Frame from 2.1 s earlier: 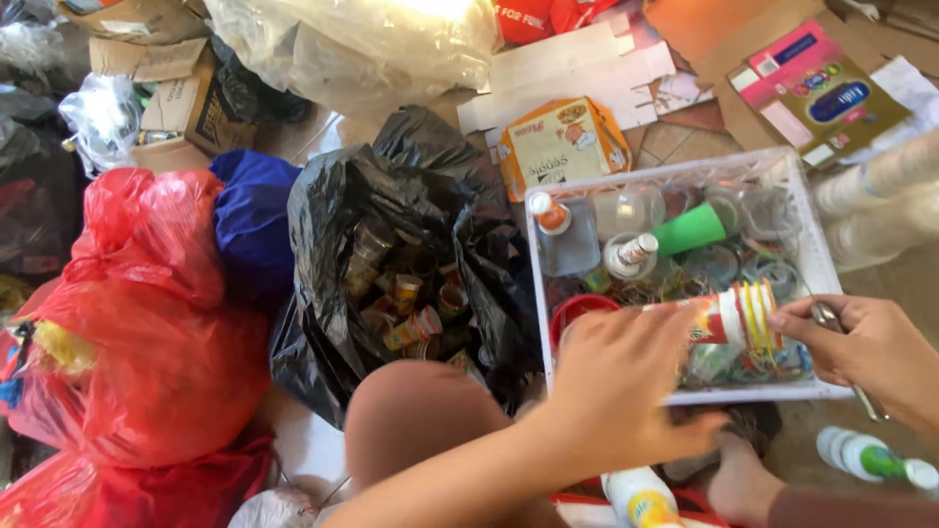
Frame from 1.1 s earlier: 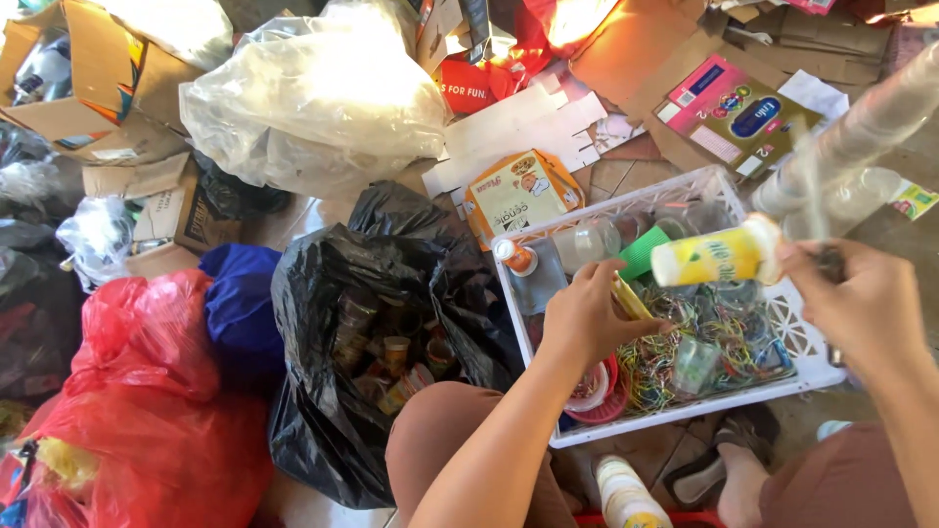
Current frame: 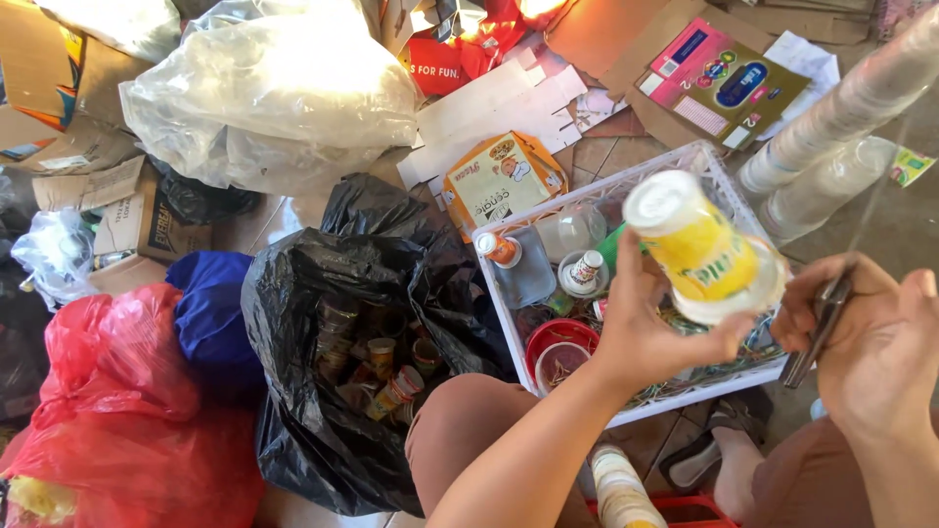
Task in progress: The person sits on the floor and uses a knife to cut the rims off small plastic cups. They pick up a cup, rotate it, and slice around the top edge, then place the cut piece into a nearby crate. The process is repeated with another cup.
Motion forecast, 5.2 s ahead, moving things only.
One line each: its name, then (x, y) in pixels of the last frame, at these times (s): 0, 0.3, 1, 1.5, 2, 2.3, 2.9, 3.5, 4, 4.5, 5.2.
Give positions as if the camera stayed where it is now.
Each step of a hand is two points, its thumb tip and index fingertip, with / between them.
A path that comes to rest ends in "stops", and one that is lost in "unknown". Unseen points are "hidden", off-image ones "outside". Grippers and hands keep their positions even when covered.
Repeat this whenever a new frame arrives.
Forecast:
yellow Ale-Ale plastic cup: (698, 246) (698, 223) (708, 238) (711, 248) (713, 247) (710, 239) (694, 209) (623, 194) (612, 194) (629, 212) (638, 223)
metal knife: (839, 286) (819, 270) (783, 273) (778, 292) (758, 304) (756, 308) (750, 321) (711, 348) (697, 352) (699, 339) (700, 338)
left hand: (742, 326)/(671, 237) (696, 298)/(670, 224) (659, 288)/(678, 219) (662, 287)/(673, 215) (659, 290)/(657, 212) (657, 291)/(659, 214) (641, 261)/(660, 200) (591, 252)/(607, 198) (581, 248)/(594, 192) (605, 265)/(605, 199) (617, 277)/(606, 204)
right hand: (933, 281)/(813, 312) (830, 295)/(791, 314) (785, 307)/(775, 304) (785, 321)/(767, 324) (761, 332)/(749, 345) (762, 337)/(748, 343) (757, 338)/(754, 353) (724, 358)/(697, 355) (702, 350)/(691, 360) (704, 344)/(685, 344) (710, 338)/(689, 340)

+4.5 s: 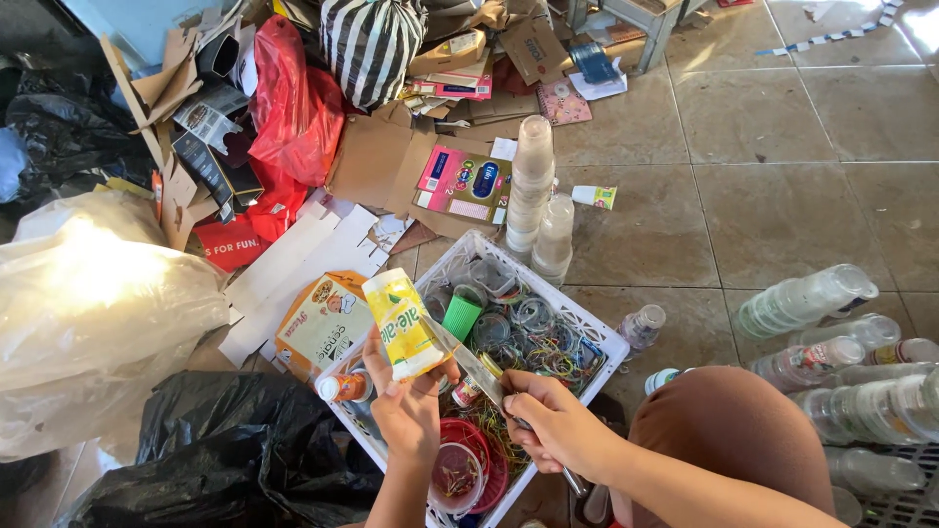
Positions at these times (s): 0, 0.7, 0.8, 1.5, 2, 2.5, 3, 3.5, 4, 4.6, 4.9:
yellow Ale-Ale plastic cup: (403, 324) (415, 330) (415, 330) (408, 329) (401, 326) (419, 330) (430, 331) (429, 331) (423, 327) stops
metal knife: (502, 399) (503, 398) (503, 398) (502, 399) (501, 399) (501, 398) (503, 392) (506, 385) (523, 380) (521, 390) (521, 392)
left hand: (396, 378)/(387, 319) (410, 384)/(389, 323) (411, 385)/(389, 323) (406, 382)/(381, 324) (399, 381)/(372, 326) (413, 376)/(396, 329) (434, 382)/(406, 328) (434, 376)/(405, 329) (420, 384)/(399, 328) (414, 381)/(397, 323) (411, 380)/(392, 325)
right hand: (507, 401)/(495, 408) (508, 394)/(497, 404) (509, 394)/(496, 403) (509, 398)/(496, 407) (507, 401)/(495, 409) (508, 399)/(492, 405) (509, 392)/(495, 399) (516, 387)/(509, 396) (528, 382)/(524, 389) (526, 388)/(518, 395) (524, 390)/(517, 403)

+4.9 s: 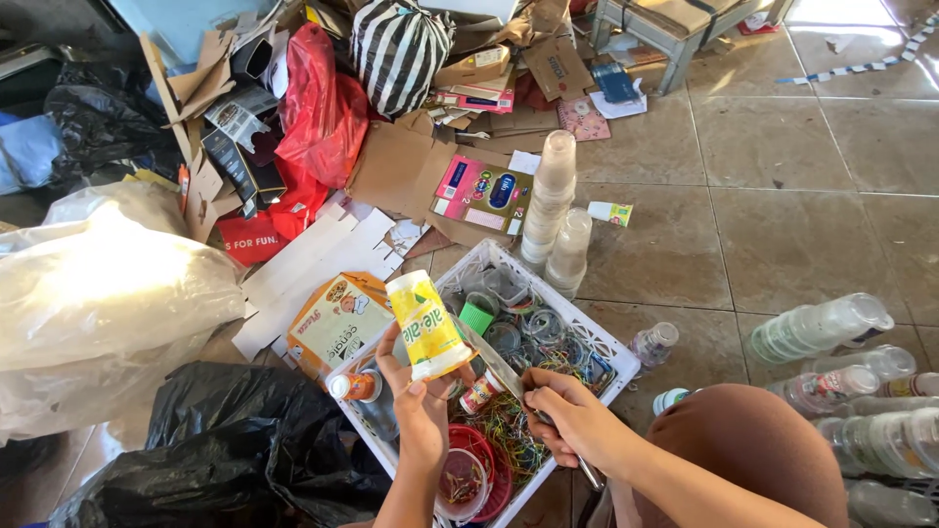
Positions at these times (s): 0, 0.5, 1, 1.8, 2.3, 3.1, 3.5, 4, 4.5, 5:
yellow Ale-Ale plastic cup: (427, 326) (430, 325) (453, 325) (460, 313) (487, 324) (414, 319) (402, 309) (403, 302) (426, 315) (463, 326)
metal knife: (525, 397) (528, 399) (535, 392) (545, 378) (548, 362) (554, 403) (557, 394) (559, 393) (550, 387) (558, 382)
left hand: (420, 378)/(402, 324) (429, 376)/(405, 321) (450, 375)/(413, 322) (459, 371)/(427, 313) (495, 380)/(450, 316) (415, 370)/(370, 316) (399, 372)/(370, 308) (388, 362)/(378, 306) (425, 377)/(406, 314) (463, 387)/(442, 324)
right hand: (528, 395)/(521, 407) (527, 393)/(528, 410) (541, 388)/(535, 392) (551, 383)/(555, 397) (552, 366)/(559, 380) (569, 406)/(545, 375) (569, 395)/(546, 368) (570, 397)/(545, 366) (562, 389)/(537, 359) (566, 384)/(535, 349)

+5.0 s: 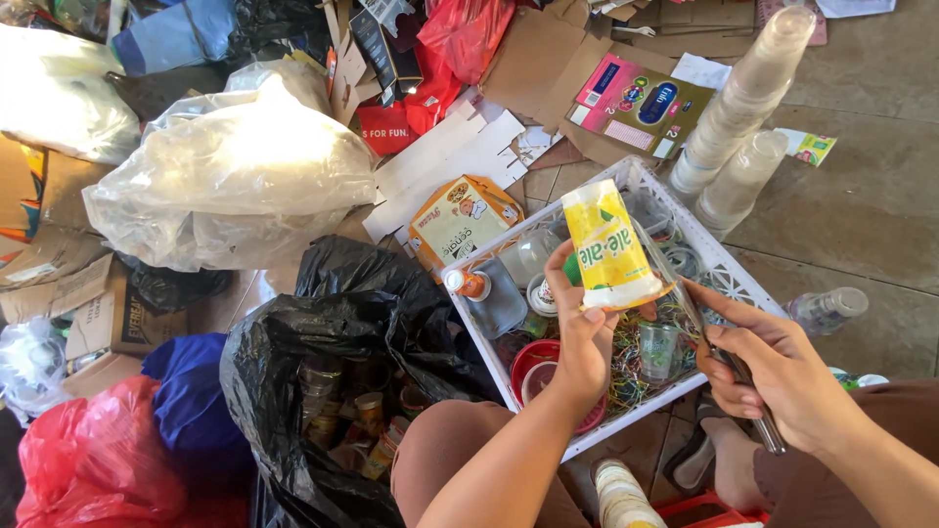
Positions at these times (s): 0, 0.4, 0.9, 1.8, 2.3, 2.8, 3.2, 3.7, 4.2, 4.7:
yellow Ale-Ale plastic cup: (609, 245) (580, 236) (564, 297) (528, 324) (533, 316) (536, 322) (558, 324) (527, 316) (545, 322) (549, 326)
metal knife: (704, 330) (705, 336) (687, 368) (612, 406) (614, 400) stops
left hand: (600, 309)/(581, 241) (584, 296)/(560, 240) (576, 370)/(524, 292) (528, 359)/(528, 327) (531, 344)/(534, 321) (530, 350)/(533, 326) (554, 355)/(554, 330) (538, 342)/(524, 324) (559, 354)/(535, 326) (569, 363)/(550, 328)
right hand: (715, 334)/(682, 288) (710, 341)/(672, 296) (708, 386)/(684, 340) (617, 409)/(602, 365) (617, 402)/(601, 357) (617, 404)/(597, 362) (623, 398)/(607, 355) stops

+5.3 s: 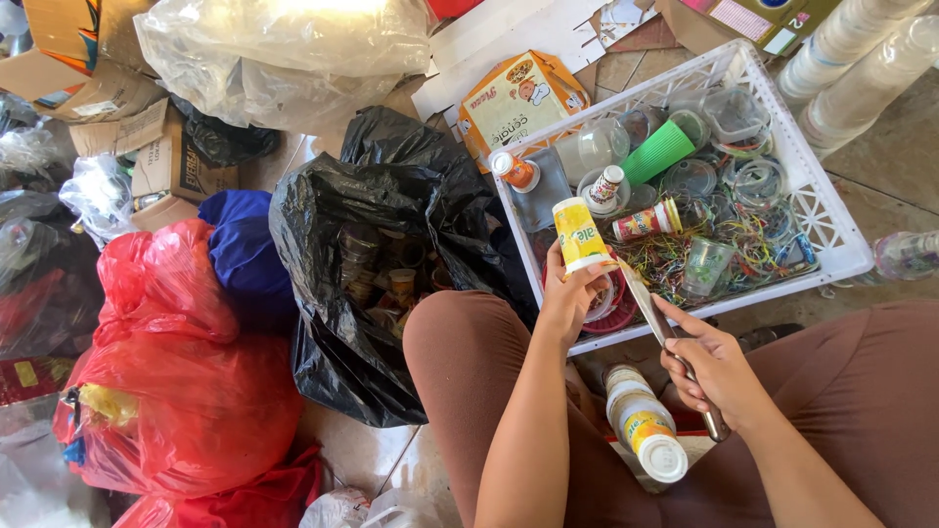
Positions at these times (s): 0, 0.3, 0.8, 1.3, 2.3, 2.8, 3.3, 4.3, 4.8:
yellow Ale-Ale plastic cup: (581, 236) (580, 235) (581, 237) (614, 250) (647, 266) (612, 254) (607, 252) (572, 238) (585, 222)
metal knife: (668, 343) (668, 343) (670, 344) (676, 337) (696, 326) (684, 331) (677, 335) (667, 332) (664, 338)
left hand: (596, 266)/(571, 233) (594, 265)/(569, 231) (599, 270)/(570, 232) (630, 292)/(598, 241) (656, 303)/(624, 252) (636, 284)/(588, 244) (631, 285)/(565, 241) (587, 264)/(564, 245) (579, 263)/(566, 227)
right hand: (668, 340)/(656, 300) (670, 340)/(655, 299) (671, 345)/(654, 299) (680, 336)/(667, 295) (699, 326)/(686, 280) (687, 331)/(674, 286) (682, 340)/(664, 294) (672, 327)/(657, 321) (667, 333)/(654, 324)

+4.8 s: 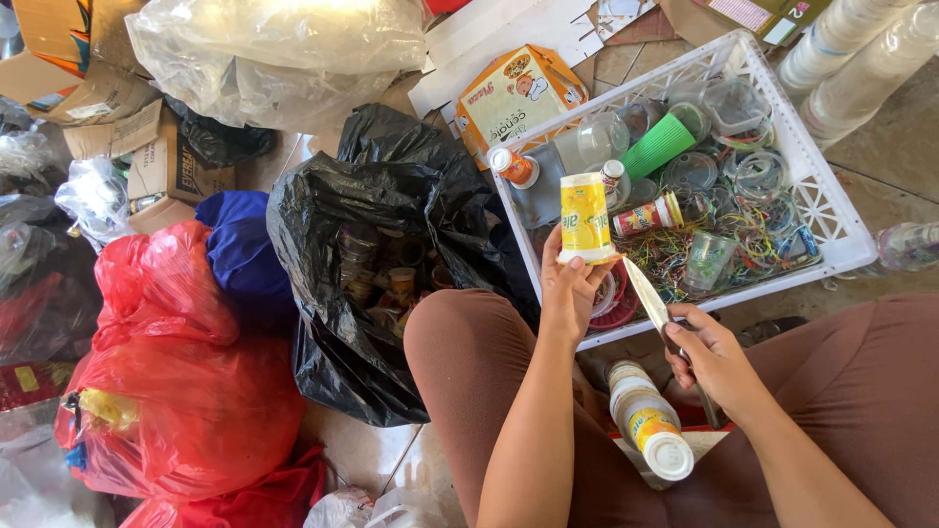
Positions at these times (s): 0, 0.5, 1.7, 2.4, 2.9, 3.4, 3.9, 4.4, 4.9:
yellow Ale-Ale plastic cup: (585, 217) (599, 223) (606, 220) (614, 222) (608, 223) (604, 222) (618, 227) stops
left hand: (580, 258)/(567, 222) (577, 259)/(581, 230) (613, 264)/(602, 238) (595, 258)/(608, 244) (606, 262)/(595, 237) (615, 264)/(580, 238) (586, 252)/(603, 230) (596, 257)/(619, 247) (604, 262)/(612, 250)
right hand: (669, 328)/(656, 319) (666, 336)/(652, 321) (672, 321)/(663, 307) (675, 322)/(665, 307) (673, 321)/(666, 310) (670, 320)/(659, 308) (670, 322)/(657, 312) (675, 321)/(664, 308) (680, 318)/(674, 305)

